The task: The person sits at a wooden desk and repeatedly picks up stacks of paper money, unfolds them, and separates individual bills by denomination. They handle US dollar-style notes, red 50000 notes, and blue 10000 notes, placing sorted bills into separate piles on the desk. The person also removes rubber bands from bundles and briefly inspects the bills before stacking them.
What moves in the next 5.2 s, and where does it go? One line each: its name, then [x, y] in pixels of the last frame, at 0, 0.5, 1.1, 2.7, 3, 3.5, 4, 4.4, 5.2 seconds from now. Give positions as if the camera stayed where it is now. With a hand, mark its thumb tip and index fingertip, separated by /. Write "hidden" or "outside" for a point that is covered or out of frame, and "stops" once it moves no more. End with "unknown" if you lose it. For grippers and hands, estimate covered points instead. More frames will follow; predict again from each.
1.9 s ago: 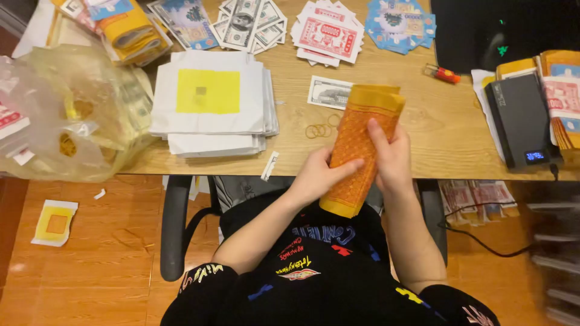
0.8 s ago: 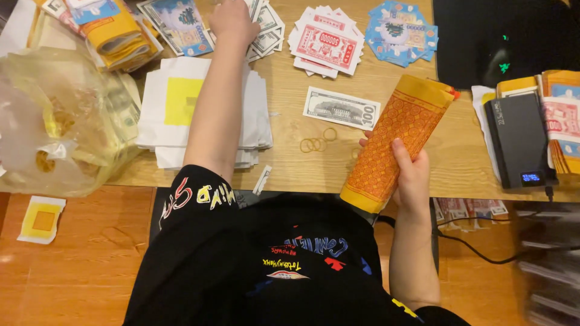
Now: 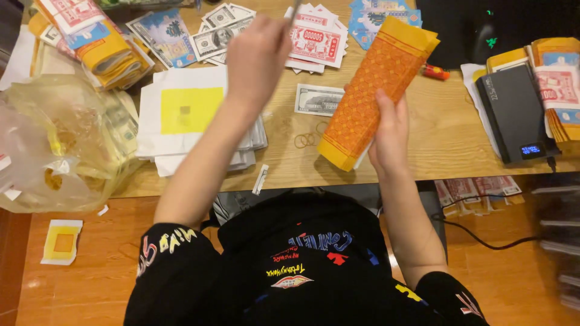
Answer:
folded orange joss paper stack: [378, 93] [378, 80] [324, 79] [307, 128] [306, 124] [300, 121] [293, 99] [296, 128] [263, 128]
100-dollar style note: [295, 13] [359, 75] hidden hidden hidden hidden [271, 103] [283, 144] [254, 130]
blue paper note: [383, 18] [383, 18] [383, 18] hidden outside [299, 123] hidden hidden hidden
red 50000 note: [316, 43] [316, 43] [316, 43] [316, 43] [316, 43] [316, 43] [316, 43] [316, 43] [300, 40]
left hand: [289, 31]/[291, 28] [352, 108]/[355, 95] [339, 113]/[318, 82] [304, 130]/[307, 123] [302, 123]/[305, 117] [288, 114]/[303, 105] [303, 143]/[280, 107] [291, 136]/[289, 115] [258, 126]/[262, 113]
right hand: [379, 91]/[382, 72] [369, 96]/[369, 74] [359, 96]/[333, 66] unknown

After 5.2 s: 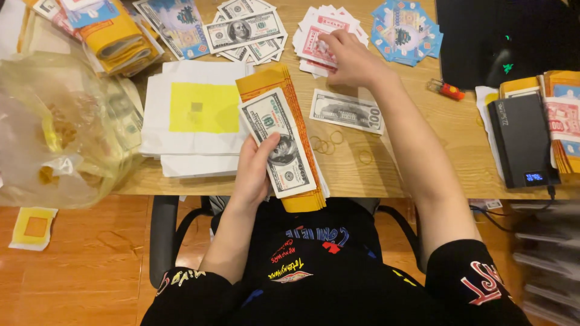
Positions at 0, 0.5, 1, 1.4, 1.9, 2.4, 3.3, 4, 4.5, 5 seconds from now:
folded orange joss paper stack: [282, 138] [286, 139] [300, 135] [299, 131] [327, 141] [326, 145] [299, 149] [318, 160] [312, 159] [321, 183]
100-dollar style note: [278, 142] [280, 139] [299, 136] [292, 136] [320, 147] [324, 153] [294, 152] [314, 166] [310, 167] [314, 192]
red 50000 note: [323, 45] [344, 37] [328, 133] [319, 137] [334, 167] [332, 161] [305, 157] [323, 171] [318, 170] [321, 198]
left hand: [277, 135]/[280, 121] [280, 131]/[283, 119] [293, 129]/[294, 109] [290, 125]/[289, 105] [320, 148]/[307, 114] [315, 149]/[311, 135] [286, 140]/[290, 123] [306, 150]/[311, 130] [303, 149]/[307, 133] [310, 168]/[317, 153]
right hand: [332, 78]/[319, 37] [354, 23]/[357, 39] [330, 148]/[310, 135] [337, 170]/[320, 146] [333, 152]/[342, 137] [332, 156]/[333, 133] [323, 143]/[323, 139] [326, 155]/[321, 147] [324, 162]/[314, 150] [349, 174]/[339, 170]

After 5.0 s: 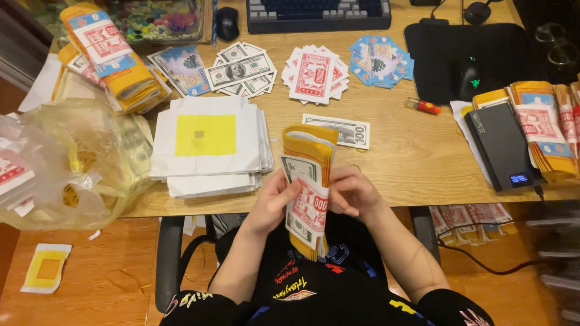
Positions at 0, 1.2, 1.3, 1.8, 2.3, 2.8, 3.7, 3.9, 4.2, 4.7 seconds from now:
folded orange joss paper stack: [309, 192] [304, 118] [302, 128] [345, 125] [336, 111] [333, 113] [468, 95] [576, 117] [555, 117] hidden
100-dollar style note: [304, 201] hidden hidden [326, 142] [332, 117] [329, 122] hidden hidden hidden hidden
red 50000 note: [311, 206] hidden hidden [322, 144] [334, 124] [330, 128] [472, 95] [579, 114] [552, 113] hidden
rubber band: hidden [331, 138] [323, 136] [308, 130] [337, 105] [329, 122] hidden hidden hidden hidden
left hand: [298, 179]/[304, 165] [325, 145]/[328, 153] [319, 152]/[331, 151] [285, 124]/[296, 121] [309, 131]/[299, 96] [306, 131]/[293, 110] [313, 152]/[318, 135] [284, 157]/[289, 142] [242, 151]/[243, 137] [200, 152]/[200, 147]
right hand: [337, 185]/[326, 181] [325, 135]/[330, 129] [320, 133]/[322, 125] [344, 135]/[359, 118] [356, 96]/[350, 93] [347, 115]/[342, 118] [467, 129]/[462, 102] [570, 136]/outside [537, 127]/[547, 125] [382, 145]/[379, 132]

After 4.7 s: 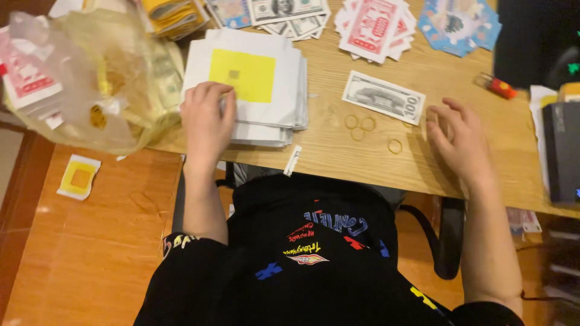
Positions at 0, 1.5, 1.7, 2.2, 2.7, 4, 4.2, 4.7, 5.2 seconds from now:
yellowish plastic bag of supplies: [104, 81] [104, 81] [104, 81] [104, 81] [111, 91] [125, 91] [124, 89] [121, 96] [120, 99]
left hand: [230, 96]/[231, 90] [235, 108]/[234, 101] [237, 107]/[235, 101] [146, 96]/[131, 55] [124, 104]/[107, 96] [172, 93]/[168, 88] [172, 108]/[179, 93] [166, 109]/[160, 98] [144, 92]/[152, 85]
right hand: [433, 125]/[433, 109] [396, 128]/[396, 110] [396, 128]/[396, 111] [398, 127]/[398, 112] [397, 127]/[397, 111] stops

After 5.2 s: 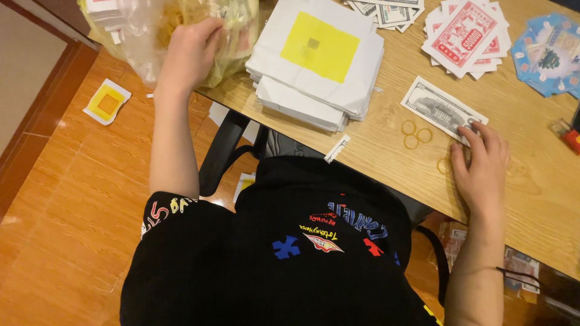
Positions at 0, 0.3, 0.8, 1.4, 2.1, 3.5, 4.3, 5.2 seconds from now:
yellowish plastic bag of supplies: [177, 36] [176, 36] [178, 36] [180, 39] [177, 44] [182, 42] [197, 25] [197, 25]
small stack of 100-dollar style notes: hidden hidden hidden hidden [234, 32] [193, 15] [398, 122] [438, 131]
left hand: [220, 35]/[228, 29] [228, 45]/[230, 36] [245, 54]/[239, 35] [226, 31]/[236, 43] [236, 67]/[224, 31] [167, 8]/[171, 15] [394, 87]/[395, 77] [433, 133]/[445, 114]
right hand: [455, 146]/[460, 129] [455, 146]/[460, 130] [456, 147]/[460, 129] [456, 146]/[460, 130] [456, 146]/[459, 130] [456, 146]/[461, 129] [396, 133]/[427, 103] [414, 142]/[426, 138]

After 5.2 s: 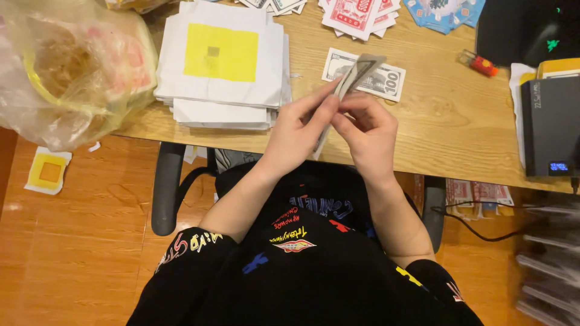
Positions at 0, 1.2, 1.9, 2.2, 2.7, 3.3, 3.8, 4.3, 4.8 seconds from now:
small stack of 100-dollar style notes: [344, 95] [343, 91] [336, 102] [338, 104] [339, 92] [333, 97] [340, 98] [337, 101] [333, 101]
left hand: [337, 98]/[344, 77] [322, 96]/[328, 98] [341, 120]/[335, 97] [339, 119]/[333, 98] [330, 108]/[329, 107] [335, 108]/[332, 97] [330, 107]/[343, 101] [331, 108]/[329, 94] [324, 102]/[324, 97]
right hand: [330, 112]/[339, 105] [349, 109]/[354, 93] [345, 112]/[355, 87] [345, 110]/[362, 93] [339, 116]/[348, 100] [339, 114]/[346, 97] [340, 113]/[349, 94] [331, 118]/[344, 97] [336, 114]/[343, 95]

